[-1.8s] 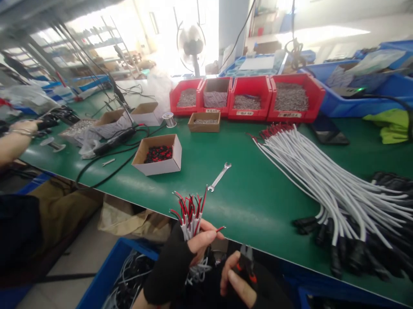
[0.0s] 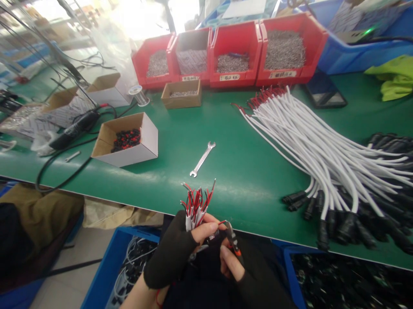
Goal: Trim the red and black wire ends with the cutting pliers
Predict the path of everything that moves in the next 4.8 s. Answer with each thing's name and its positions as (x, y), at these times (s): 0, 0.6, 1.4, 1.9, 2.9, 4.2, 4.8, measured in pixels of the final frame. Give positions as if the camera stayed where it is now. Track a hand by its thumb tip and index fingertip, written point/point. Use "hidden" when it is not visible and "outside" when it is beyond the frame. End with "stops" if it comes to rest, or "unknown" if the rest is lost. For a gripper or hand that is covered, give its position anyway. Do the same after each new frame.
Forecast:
right hand: (216, 243)/(208, 256) (217, 243)/(221, 268) (220, 241)/(221, 272) (223, 238)/(210, 229) (219, 239)/(221, 269) (220, 240)/(220, 273) (220, 243)/(218, 266)

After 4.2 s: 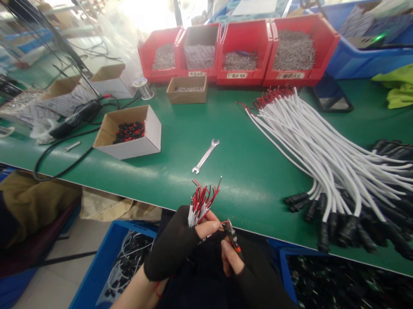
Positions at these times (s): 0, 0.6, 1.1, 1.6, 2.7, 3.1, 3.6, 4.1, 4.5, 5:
bundle of white cables with red and black wire ends: (197, 218) (197, 218) (197, 218) (197, 218) (193, 230) (177, 225) (189, 232) (205, 236) (195, 236) (199, 241)
orange and black cutting pliers: (234, 239) (233, 238) (234, 238) hidden (276, 251) (268, 282) (275, 234) (259, 221) (271, 225) (268, 221)
left hand: (218, 225)/(218, 234) (219, 223)/(218, 232) (219, 224)/(218, 233) (218, 223)/(218, 230) (218, 234)/(214, 244) (190, 208)/(200, 248) (196, 214)/(195, 255) unknown
right hand: (220, 237)/(218, 269) (220, 240)/(216, 263) (221, 238)/(208, 235) unknown

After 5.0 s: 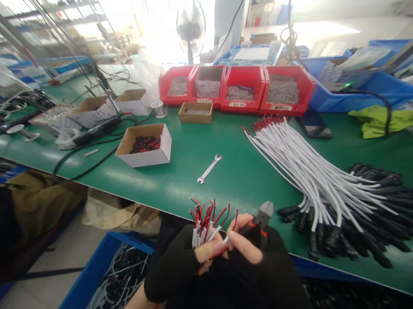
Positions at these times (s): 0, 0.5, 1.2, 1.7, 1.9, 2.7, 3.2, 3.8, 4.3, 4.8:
bundle of white cables with red and black wire ends: (205, 239) (194, 228) (201, 231) (205, 232) (202, 232) (200, 232) (191, 224) (192, 229) (195, 227) (196, 228)
orange and black cutting pliers: (263, 222) (273, 230) (259, 221) (251, 220) (251, 218) (260, 228) (254, 229) (232, 244) (235, 245) (235, 247)
left hand: (225, 242)/(217, 259) (215, 223)/(219, 249) (220, 226)/(204, 259) (225, 236)/(202, 265) (223, 237)/(205, 255) (224, 240)/(222, 254) (216, 225)/(212, 235) (213, 226)/(214, 238) (216, 225)/(220, 236) (217, 226)/(221, 235)
right hand: (227, 229)/(228, 235) (235, 231)/(235, 241) (224, 225)/(226, 235) (218, 222)/(221, 233) (219, 221)/(222, 229) (231, 227)/(231, 241) (227, 227)/(228, 246) (217, 252)/(215, 245) (219, 247)/(218, 257) (222, 244)/(220, 264)

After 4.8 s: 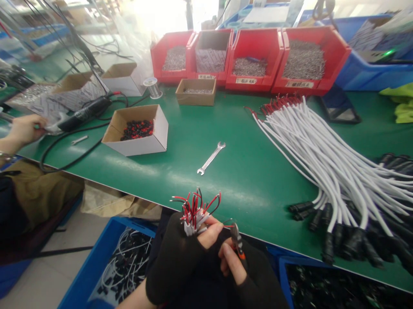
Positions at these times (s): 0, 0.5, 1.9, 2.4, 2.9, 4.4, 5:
bundle of white cables with red and black wire ends: (194, 227) (195, 227) (196, 217) (196, 217) (194, 218) (196, 218) (199, 224)
orange and black cutting pliers: (237, 242) (237, 241) (236, 233) (237, 235) (238, 238) hidden (268, 241)
left hand: (219, 225)/(222, 235) (220, 226)/(225, 239) (218, 217)/(217, 224) (219, 218)/(218, 225) (217, 224)/(215, 234) (219, 224)/(214, 231) (224, 234)/(220, 245)
right hand: (223, 239)/(221, 259) (223, 238)/(221, 260) (222, 230)/(217, 260) unknown

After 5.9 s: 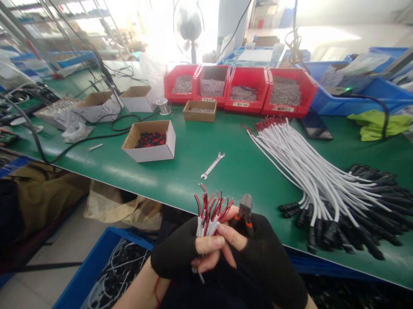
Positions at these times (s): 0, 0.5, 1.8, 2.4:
bundle of white cables with red and black wire ends: (207, 230) (196, 221) (182, 222) (153, 197)
orange and black cutting pliers: (245, 214) (259, 219) (260, 190) (211, 133)
left hand: (225, 239)/(234, 212) (218, 215)/(219, 235) (199, 216)/(202, 241) (167, 187)/(173, 202)
right hand: (217, 223)/(215, 228) (225, 221)/(228, 231) (225, 191)/(226, 203) (202, 141)/(204, 145)

